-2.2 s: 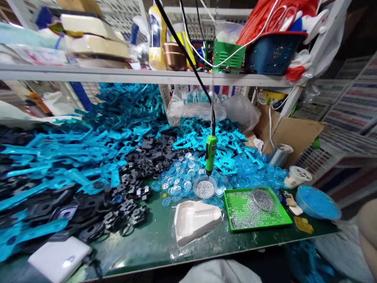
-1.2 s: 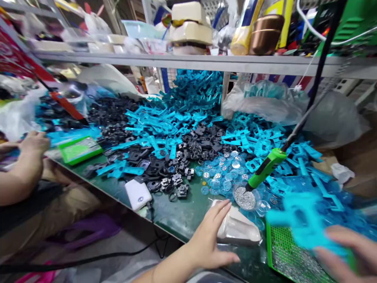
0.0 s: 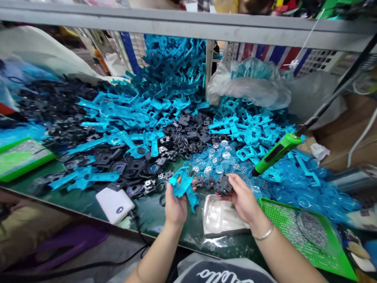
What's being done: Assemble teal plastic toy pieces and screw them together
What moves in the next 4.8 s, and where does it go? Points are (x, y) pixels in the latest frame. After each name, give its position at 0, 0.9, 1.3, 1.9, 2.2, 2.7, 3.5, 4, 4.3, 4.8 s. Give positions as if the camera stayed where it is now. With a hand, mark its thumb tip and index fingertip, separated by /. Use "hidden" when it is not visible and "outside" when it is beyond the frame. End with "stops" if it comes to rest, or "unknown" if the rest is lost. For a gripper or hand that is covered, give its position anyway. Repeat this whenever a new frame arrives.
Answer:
teal plastic toy body with handle: (183, 186) (232, 201) (242, 201) (243, 193) (244, 197) (241, 230) (240, 228) (239, 231) stops
black plastic mechanism block: (223, 186) (238, 214) (251, 207) (240, 209) (241, 215) (232, 213) (236, 210) (240, 213) stops
green electric screwdriver: (277, 153) (277, 153) (277, 153) (277, 153) (277, 153) (277, 153) (296, 185) (294, 185) outside (330, 212)
left hand: (171, 179)/(184, 174) (224, 196)/(233, 190) (235, 204)/(235, 188) (238, 187)/(246, 185) (239, 195)/(245, 191) (241, 211)/(236, 201) (249, 213)/(241, 208) (254, 219)/(247, 213) stops
right hand: (228, 176)/(224, 178) (238, 225)/(237, 208) (256, 216)/(256, 204) (243, 215)/(242, 197) (244, 218)/(242, 204) (255, 192)/(264, 174) (284, 193)/(276, 190) (285, 195)/(280, 192) (372, 247)/(309, 212) (316, 238)/(280, 210)

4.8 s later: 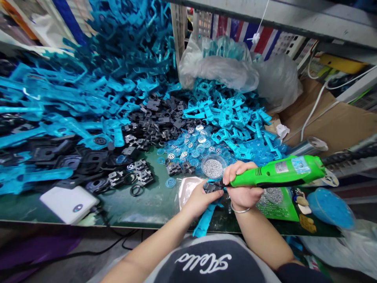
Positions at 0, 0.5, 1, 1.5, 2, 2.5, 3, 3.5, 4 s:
teal plastic toy body with handle: (209, 207) (209, 207) (202, 203) (212, 185) (205, 190) (197, 195) (190, 201) (160, 207) (191, 172)
black plastic mechanism block: (212, 188) (213, 188) (194, 195) (211, 194) (208, 202) (197, 221) (180, 210) (144, 202) hidden
green electric screwdriver: (277, 172) (259, 153) (235, 151) stops
translucent blue plastic disc: hidden hidden hidden hidden hidden hidden hidden (187, 166) (190, 193)
left hand: (225, 193)/(220, 187) (224, 193)/(218, 187) (205, 200)/(200, 185) (222, 201)/(215, 182) (210, 206)/(214, 200) (206, 233)/(216, 215) (185, 214)/(192, 195) (130, 206)/(165, 174) (186, 171)/(193, 177)
right hand: (261, 193)/(240, 177) (255, 167)/(236, 163) (323, 187)/(325, 194) (320, 191)/(320, 196) (217, 207)/(209, 208) (201, 238)/(200, 233) (183, 206)/(179, 200) (180, 170)/(178, 162) (189, 191)/(190, 184)

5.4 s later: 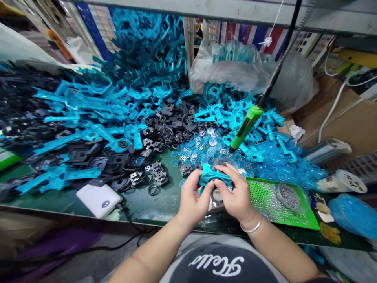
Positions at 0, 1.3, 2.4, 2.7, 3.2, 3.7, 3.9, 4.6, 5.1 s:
teal plastic toy body with handle: (212, 176) (220, 191) (191, 206) (217, 200) (219, 198) (249, 203) (258, 207) (238, 206) (235, 204)
black plastic mechanism block: hidden (227, 183) (182, 199) (208, 188) (212, 187) (241, 211) (245, 206) (233, 216) (232, 216)
translucent blue plastic disc: hidden hidden hidden hidden hidden (261, 184) (257, 192) (247, 191) (243, 189)
left hand: (212, 180)/(210, 180) (217, 204)/(218, 183) (176, 204)/(181, 200) (209, 197)/(216, 187) (214, 193)/(220, 186) (249, 236)/(256, 199) (251, 223)/(254, 200) (239, 218)/(249, 198) (231, 211)/(247, 196)
right hand: (215, 181)/(213, 169) (223, 197)/(228, 171) (275, 177)/(269, 177) (250, 174)/(251, 174) (242, 170)/(246, 169) (264, 188)/(264, 185) (257, 199)/(260, 201) (290, 190)/(287, 192) (286, 189)/(283, 190)

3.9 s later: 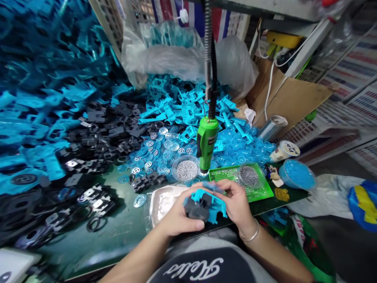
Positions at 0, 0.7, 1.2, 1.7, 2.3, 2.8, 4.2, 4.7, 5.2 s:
teal plastic toy body with handle: (212, 204) (193, 210) (192, 208) (197, 209) (190, 223) (167, 216) (164, 208) (163, 191) (162, 200)
black plastic mechanism block: (198, 208) (187, 224) (189, 223) (196, 223) (180, 241) (166, 202) (160, 223) (144, 188) (163, 211)
small blue plastic button: hidden (187, 228) (188, 227) (193, 228) (169, 252) hidden (136, 228) hidden hidden
translucent blue plastic disc: (213, 187) (203, 189) (200, 188) (199, 190) (191, 204) (196, 196) (168, 217) hidden hidden
left hand: (201, 228)/(210, 196) (198, 221)/(203, 198) (191, 216)/(201, 195) (182, 219)/(204, 199) (186, 239)/(197, 211) (173, 214)/(176, 192) (166, 241)/(155, 176) (145, 183)/(139, 178) (145, 205)/(139, 198)
right hand: (213, 195)/(217, 195) (250, 170)/(248, 173) (245, 172)/(244, 173) (206, 190)/(200, 192) (193, 208)/(190, 204) (197, 195)/(189, 195) (179, 228)/(151, 221) (161, 207)/(164, 183) (175, 206)/(164, 199)

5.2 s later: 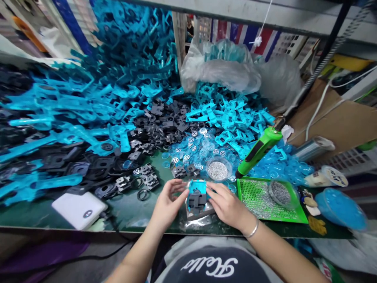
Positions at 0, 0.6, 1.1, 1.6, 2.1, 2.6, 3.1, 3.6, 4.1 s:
teal plastic toy body with handle: (198, 191) (207, 197) stops
teal toy cover with round emblem: hidden hidden hidden hidden hidden hidden (120, 128) (179, 178) (193, 175)
left hand: (191, 190)/(182, 183) (191, 191)/(194, 186) (191, 194)/(193, 185) (198, 185)/(199, 176) (167, 119)/(168, 116) (154, 97)/(148, 94) (116, 129)/(117, 141) (170, 182)/(169, 185) (183, 181)/(187, 184)
right hand: (212, 199)/(203, 191) (235, 161)/(230, 160) (262, 158)/(262, 157) (263, 163)/(263, 159) (268, 161)/(267, 160) (271, 160)/(267, 159) (257, 178)/(252, 169) (233, 201)/(228, 195) (230, 199)/(225, 200)

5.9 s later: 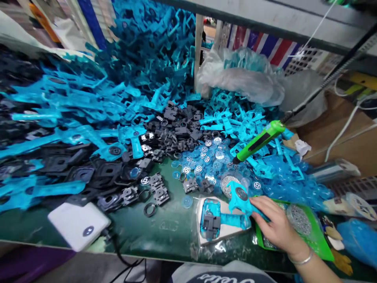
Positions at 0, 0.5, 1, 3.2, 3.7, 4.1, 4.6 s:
teal toy cover with round emblem: (243, 200) (223, 215) (217, 207) (217, 211) stops
right hand: (254, 210)/(248, 201) (235, 227)/(230, 219) (229, 223)/(223, 214) unknown

